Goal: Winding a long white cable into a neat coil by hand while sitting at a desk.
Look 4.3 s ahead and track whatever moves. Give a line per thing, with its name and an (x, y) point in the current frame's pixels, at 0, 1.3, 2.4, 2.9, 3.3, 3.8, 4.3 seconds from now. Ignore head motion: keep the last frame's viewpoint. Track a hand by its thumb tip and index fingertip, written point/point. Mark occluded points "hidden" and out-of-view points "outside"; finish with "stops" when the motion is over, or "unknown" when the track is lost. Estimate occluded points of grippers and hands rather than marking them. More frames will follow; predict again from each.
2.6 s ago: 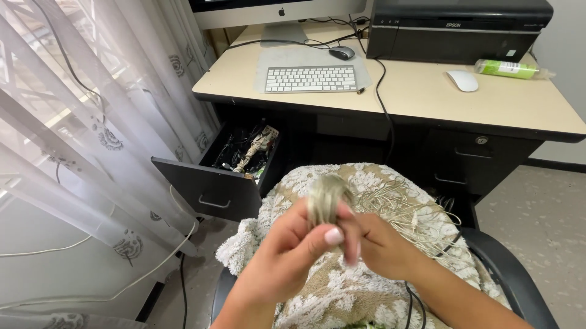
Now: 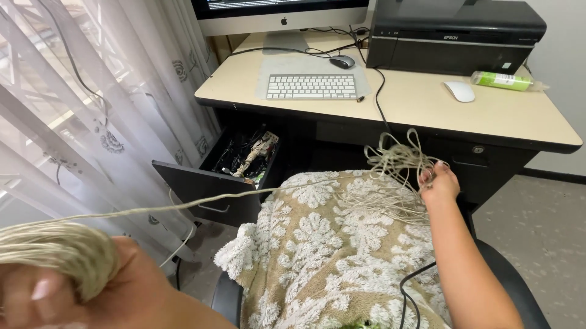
long white cable: (64, 256) (342, 182) (307, 165) (383, 225) (366, 214) (367, 194) (341, 185)
left hand: outside/(35, 323) (351, 192)/(366, 175) (337, 180)/(335, 154) (387, 243)/(371, 252) (373, 238)/(358, 239) (353, 196)/(376, 210) (368, 215)/(344, 208)
right hand: (437, 160)/(440, 162) (354, 200)/(357, 227) (342, 216)/(359, 237) (391, 201)/(407, 214) (425, 211)/(437, 219) (370, 201)/(373, 214) (356, 217)/(366, 200)

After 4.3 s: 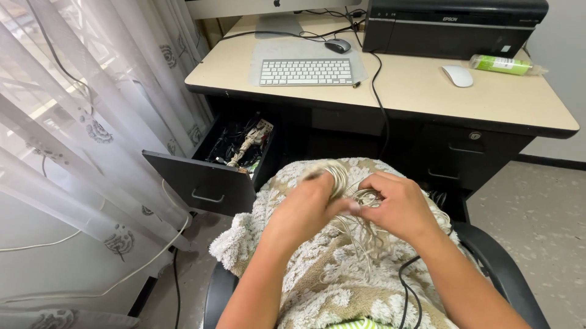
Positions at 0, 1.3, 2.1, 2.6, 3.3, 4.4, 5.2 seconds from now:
long white cable: (333, 179) (205, 158) (85, 212) (296, 168) (253, 158) (306, 163) (375, 227)
left hand: (360, 210)/(336, 203) (239, 149)/(228, 162) (148, 168)/(160, 188) (330, 176)/(312, 177) (229, 139)/(255, 129) (299, 167)/(331, 149) (381, 238)/(370, 261)
right hand: (348, 212)/(359, 194) (380, 170)/(384, 138) (422, 167)/(418, 159) (335, 197)/(312, 189) (373, 257)/(369, 262) (331, 223)/(332, 236) (408, 227)/(403, 217)

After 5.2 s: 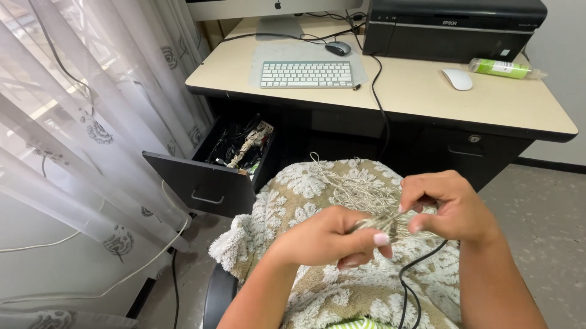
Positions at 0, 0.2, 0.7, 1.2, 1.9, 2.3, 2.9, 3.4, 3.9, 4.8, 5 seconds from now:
long white cable: (377, 226) (354, 206) (318, 184) (317, 186) (362, 162) (335, 131) (335, 119) (331, 126) (330, 127) (328, 134) (323, 134)
black and silver wired mouse: (338, 48) (338, 48) (338, 48) (338, 48) (338, 48) (338, 48) (359, 29) (346, 28) (344, 36) stops
left hand: (384, 236)/(373, 260) (358, 213)/(361, 244) (325, 193)/(338, 208) (310, 194)/(310, 232) (355, 156)/(377, 176) (321, 120)/(329, 136) (324, 116)/(328, 126) (319, 122)/(324, 132) (319, 124)/(324, 133) (325, 128)/(332, 142) (298, 130)/(318, 136)
right hand: (410, 226)/(405, 216) (411, 179)/(402, 184) (428, 166)/(397, 130) (368, 190)/(354, 192) (381, 132)/(375, 145) (362, 126)/(348, 123) (357, 57)/(353, 45) (345, 48)/(339, 40) (342, 52)/(335, 44) (352, 52)/(323, 57) (353, 127)/(341, 97)

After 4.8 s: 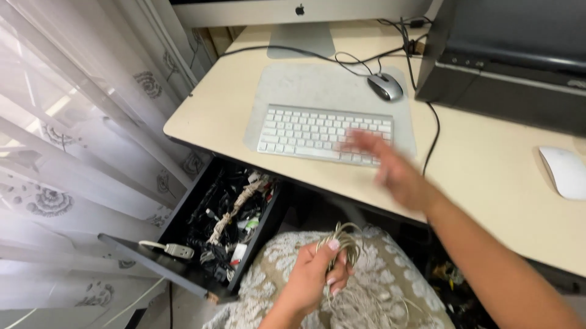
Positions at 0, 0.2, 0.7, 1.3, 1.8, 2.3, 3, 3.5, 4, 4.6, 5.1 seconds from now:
long white cable: (339, 251) (330, 259) (325, 310) outside outside outside outside outside outside outside (277, 307)
left hand: (336, 241)/(342, 264) (299, 245)/(322, 264) (289, 280)/(308, 284) (285, 300)/(307, 303) (306, 305)/(327, 306) (306, 315)/(330, 312) (297, 313)/(314, 317) outside outside outside (275, 304)/(289, 287)
right hand: (382, 174)/(346, 145) (363, 310)/(359, 225) outside outside outside outside outside outside outside outside/(380, 310) outside

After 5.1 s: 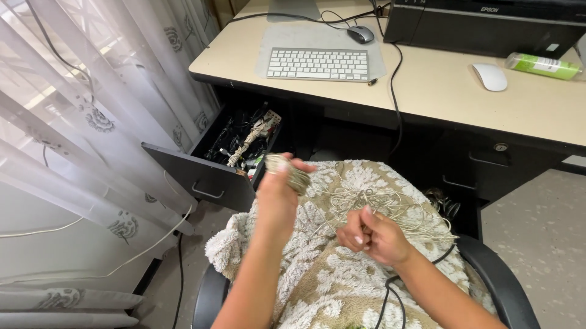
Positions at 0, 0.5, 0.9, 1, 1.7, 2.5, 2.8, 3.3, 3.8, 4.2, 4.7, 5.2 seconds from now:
long white cable: (289, 175) (339, 229) (285, 184) (290, 187) (186, 183) (189, 188) (152, 203) (307, 215) (304, 206) (278, 165) (330, 221) (286, 209)
left hand: (288, 167)/(298, 160) (336, 217)/(339, 241) (267, 173)/(287, 195) (271, 177)/(291, 198) (138, 187)/(164, 201) (124, 200)/(155, 217) (86, 234)/(134, 237) (316, 218)/(318, 243) (302, 203)/(311, 236) (288, 172)/(304, 185) (340, 229)/(327, 246) (260, 211)/(285, 232)
right hand: (366, 205)/(358, 241) (406, 156)/(384, 165) (359, 184)/(362, 201) (350, 188)/(356, 183) (366, 169)/(363, 170) (371, 165)/(361, 159) (395, 167)/(392, 165) (320, 197)/(289, 194) (318, 195)/(318, 213) (305, 242)/(306, 251) (346, 208)/(351, 206) (376, 174)/(378, 181)

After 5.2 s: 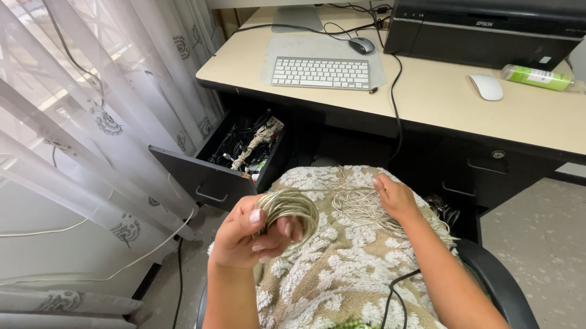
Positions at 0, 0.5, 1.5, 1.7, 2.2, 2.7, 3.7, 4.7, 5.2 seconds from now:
long white cable: (287, 215) (315, 198) (344, 204) (312, 182) (355, 229) (333, 217) (309, 200) (338, 189) (320, 202)
left hand: (264, 215)/(288, 236) (319, 203)/(318, 223) (345, 215)/(360, 228) (320, 191)/(332, 174) (365, 232)/(345, 260) (316, 223)/(333, 247) (306, 210)/(319, 224) (348, 201)/(343, 217) (296, 180)/(315, 211)
right hand: (375, 182)/(377, 189) (344, 238)/(336, 165) (354, 190)/(351, 221) (327, 223)/(331, 242) (361, 238)/(378, 239) (355, 202)/(367, 212) (347, 212)/(331, 209) (371, 206)/(366, 224) (351, 185)/(358, 198)

